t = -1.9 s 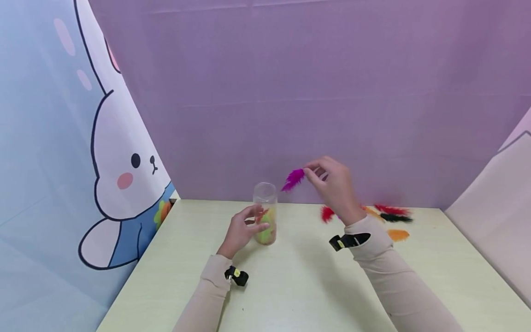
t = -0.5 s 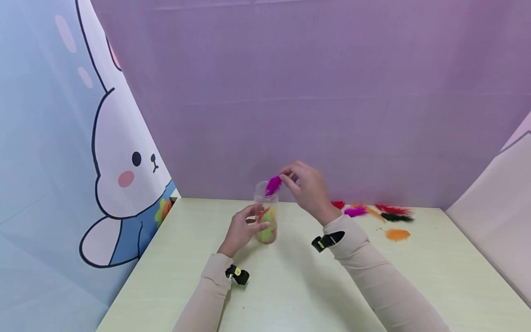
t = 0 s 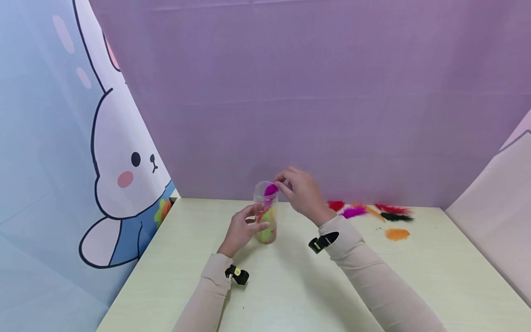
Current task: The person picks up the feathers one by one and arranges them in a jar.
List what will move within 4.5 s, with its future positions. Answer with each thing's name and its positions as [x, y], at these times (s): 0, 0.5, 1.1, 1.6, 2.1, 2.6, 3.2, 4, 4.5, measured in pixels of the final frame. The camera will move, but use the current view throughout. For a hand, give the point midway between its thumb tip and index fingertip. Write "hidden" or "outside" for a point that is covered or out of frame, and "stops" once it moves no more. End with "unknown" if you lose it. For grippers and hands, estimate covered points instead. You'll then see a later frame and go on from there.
short magenta feather: [270, 192] [268, 198] [268, 229] stops
right hand: [273, 184] [270, 189] [272, 190] [304, 199] [355, 216] [399, 228] [408, 232] [405, 237] [402, 238]

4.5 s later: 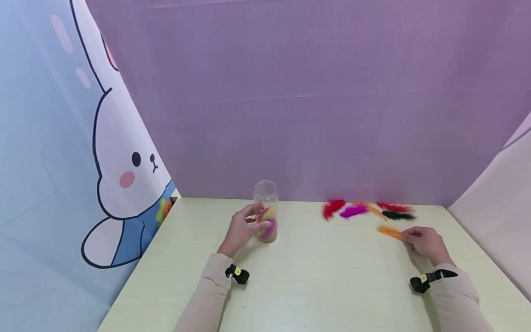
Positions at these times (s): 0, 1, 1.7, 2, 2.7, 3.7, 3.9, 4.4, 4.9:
broad orange feather: [390, 232] [375, 217] [358, 209] [353, 207] [342, 205] [321, 193] [314, 191] [299, 185] [287, 180]
right hand: [403, 236] [387, 216] [371, 206] [366, 204] [356, 202] [333, 189] [327, 187] [312, 180] [298, 175]

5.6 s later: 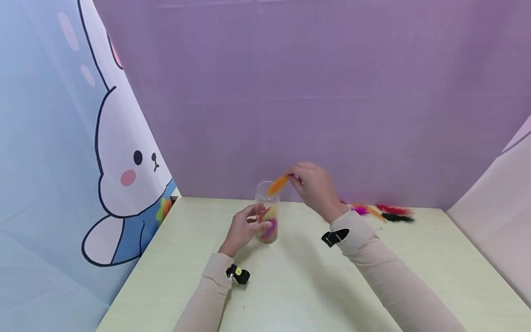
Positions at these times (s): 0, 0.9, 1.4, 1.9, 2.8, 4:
broad orange feather: [278, 185] [272, 192] [265, 217] stops
right hand: [285, 177] [274, 185] [281, 186] [319, 198] [361, 217] [341, 220]

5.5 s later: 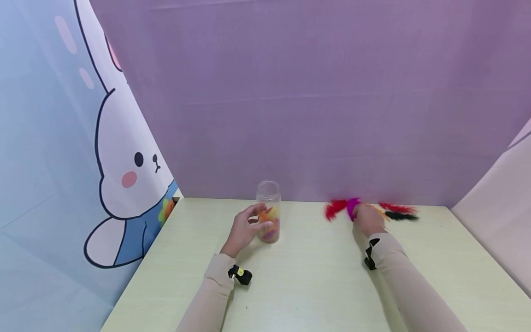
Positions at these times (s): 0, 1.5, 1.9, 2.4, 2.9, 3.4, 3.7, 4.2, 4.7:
long magenta feather: [353, 207] [346, 205] [339, 197] [335, 196] [334, 191] [328, 188] [329, 184] [314, 184] [306, 178]
right hand: [357, 221] [359, 207] [354, 200] [352, 197] [348, 193] [342, 189] [341, 186] [335, 182] [325, 176]

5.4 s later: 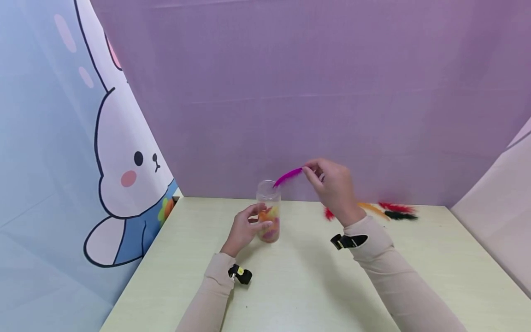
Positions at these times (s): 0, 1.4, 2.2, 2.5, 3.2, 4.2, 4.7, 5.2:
long magenta feather: [287, 176] [272, 195] [267, 216] stops
curved red feather: [329, 214] [329, 214] [329, 214] [329, 214] [329, 214] [329, 214] [337, 202] [332, 199]
right hand: [303, 169] [277, 185] [277, 188] [291, 190] [333, 203] [325, 213] [326, 218] [326, 208]

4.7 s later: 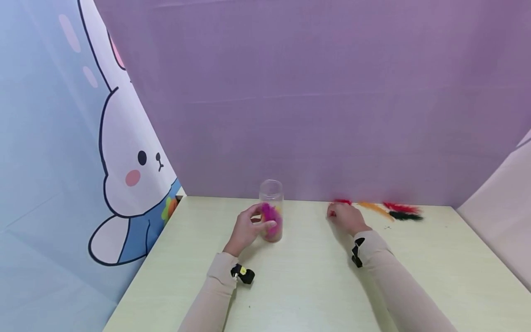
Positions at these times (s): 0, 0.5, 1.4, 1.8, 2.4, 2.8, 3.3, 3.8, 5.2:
curved red feather: [339, 203] [333, 199] [333, 198] [332, 193] [328, 182] [318, 177] [306, 172] [291, 167] [282, 185]
right hand: [329, 218] [330, 208] [335, 197] [334, 193] [326, 182] [318, 176] [304, 172] [290, 169] [279, 177]

